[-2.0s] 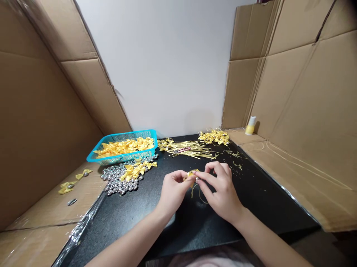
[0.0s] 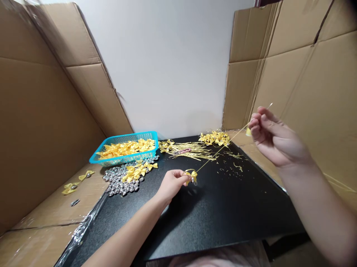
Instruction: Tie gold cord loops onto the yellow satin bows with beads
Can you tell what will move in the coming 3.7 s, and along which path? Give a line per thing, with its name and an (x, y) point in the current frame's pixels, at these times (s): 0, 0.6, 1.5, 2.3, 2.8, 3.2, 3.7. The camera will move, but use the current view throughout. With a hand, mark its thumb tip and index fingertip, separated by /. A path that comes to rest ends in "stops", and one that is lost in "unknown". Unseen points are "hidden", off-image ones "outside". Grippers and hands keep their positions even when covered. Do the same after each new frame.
yellow satin bow with bead: (192, 177) (188, 172) (188, 169) stops
thin gold cord: (223, 147) (231, 144) (198, 186) (194, 187) stops
left hand: (192, 177)/(188, 183) (190, 172)/(185, 179) (188, 170)/(186, 171) stops
right hand: (257, 117)/(258, 112) (297, 93)/(295, 90) (196, 177)/(204, 174) (193, 179)/(201, 180) (195, 173)/(205, 174) (195, 171)/(205, 176) (194, 176)/(199, 179)

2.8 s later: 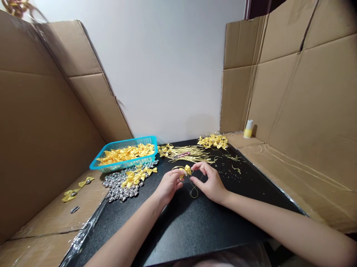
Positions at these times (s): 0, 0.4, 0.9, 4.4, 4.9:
yellow satin bow with bead: (186, 171) (186, 171) (187, 172) (173, 161) (172, 163)
thin gold cord: (194, 191) (194, 191) (193, 191) (246, 178) (246, 179)
left hand: (186, 171)/(184, 172) (186, 172)/(184, 172) (187, 172)/(184, 174) (171, 162)/(171, 164) (171, 164)/(170, 167)

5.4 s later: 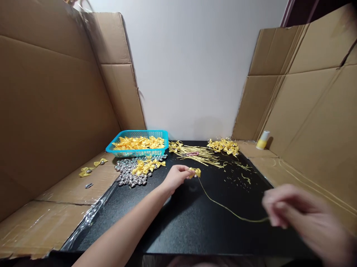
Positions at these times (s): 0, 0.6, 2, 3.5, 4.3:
yellow satin bow with bead: (196, 172) (201, 199) (206, 205) (206, 206) (208, 210)
thin gold cord: (228, 210) (243, 220) (202, 188) stops
left hand: (195, 172)/(193, 175) (202, 199)/(198, 208) (202, 198)/(202, 199) (203, 209)/(206, 209) (204, 211)/(209, 212)

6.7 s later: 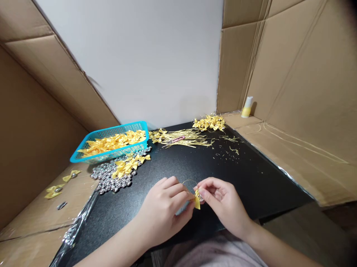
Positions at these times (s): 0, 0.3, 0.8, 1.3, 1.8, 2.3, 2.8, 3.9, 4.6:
yellow satin bow with bead: (197, 199) (197, 199) (197, 198) (196, 198) (197, 192) (197, 189) (196, 190) (180, 192) (180, 163)
thin gold cord: (190, 180) (189, 180) (190, 179) (189, 179) (214, 206) (215, 207) (229, 189) (200, 192) (219, 143)
left hand: (192, 199)/(196, 202) (193, 197)/(195, 203) (192, 200)/(191, 203) (193, 196)/(188, 205) (187, 195)/(189, 201) (188, 193)/(190, 198) (194, 192)/(195, 199) (180, 196)/(178, 187) (180, 164)/(178, 166)
right hand: (198, 188)/(197, 193) (198, 188)/(197, 193) (197, 189)/(197, 194) (198, 190)/(198, 194) (202, 199)/(202, 203) (205, 196)/(204, 202) (204, 202)/(201, 206) (212, 183)/(209, 186) (272, 80)/(275, 90)

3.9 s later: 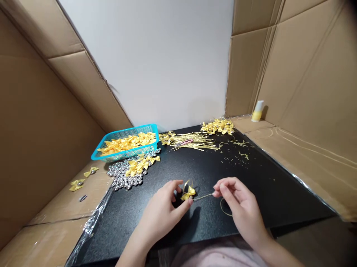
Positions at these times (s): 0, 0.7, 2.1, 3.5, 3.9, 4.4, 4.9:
yellow satin bow with bead: (189, 194) (188, 165) (182, 154) (185, 162) (181, 163) (181, 156) (188, 149)
thin gold cord: (209, 195) (228, 147) (200, 150) (203, 150) (202, 149) (203, 148) (199, 157)
left hand: (189, 197)/(186, 188) (188, 166)/(187, 168) (182, 158)/(181, 157) (183, 167)/(185, 163) (181, 159)/(184, 161) (182, 153)/(181, 160) (188, 153)/(189, 151)
right hand: (221, 186)/(218, 189) (283, 87)/(287, 96) (195, 164)/(199, 173) (186, 156)/(189, 162) (185, 158)/(188, 163) (188, 158)/(187, 162) (195, 141)/(196, 146)

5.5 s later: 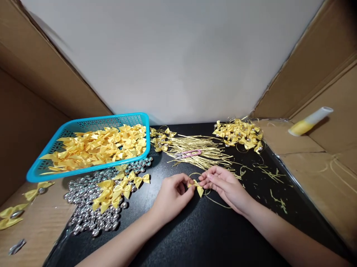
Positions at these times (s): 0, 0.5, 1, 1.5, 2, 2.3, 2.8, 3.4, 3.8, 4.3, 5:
yellow satin bow with bead: (197, 188) (195, 191) (195, 195) (194, 188) (197, 186) (198, 186) (198, 186) (199, 185) stops
thin gold cord: (215, 201) (213, 201) (210, 197) (204, 184) (189, 177) (188, 179) (188, 179) (189, 179) (190, 175) (190, 176) (188, 183)
left hand: (194, 186)/(194, 188) (193, 188)/(202, 186) (192, 196)/(195, 194) (191, 187)/(192, 190) (197, 183)/(193, 188) (198, 183)/(193, 188) (198, 183)/(193, 188) (199, 183)/(195, 188) (200, 184)/(192, 185) (198, 186)/(192, 187) (197, 187)/(198, 187)
right hand: (206, 175)/(205, 177) (202, 181)/(202, 184) (211, 182)/(210, 185) (202, 194)/(201, 201) (203, 191)/(203, 198) (205, 191)/(205, 198) (205, 190)/(205, 198) (205, 188)/(205, 196) (205, 187)/(205, 193) stops

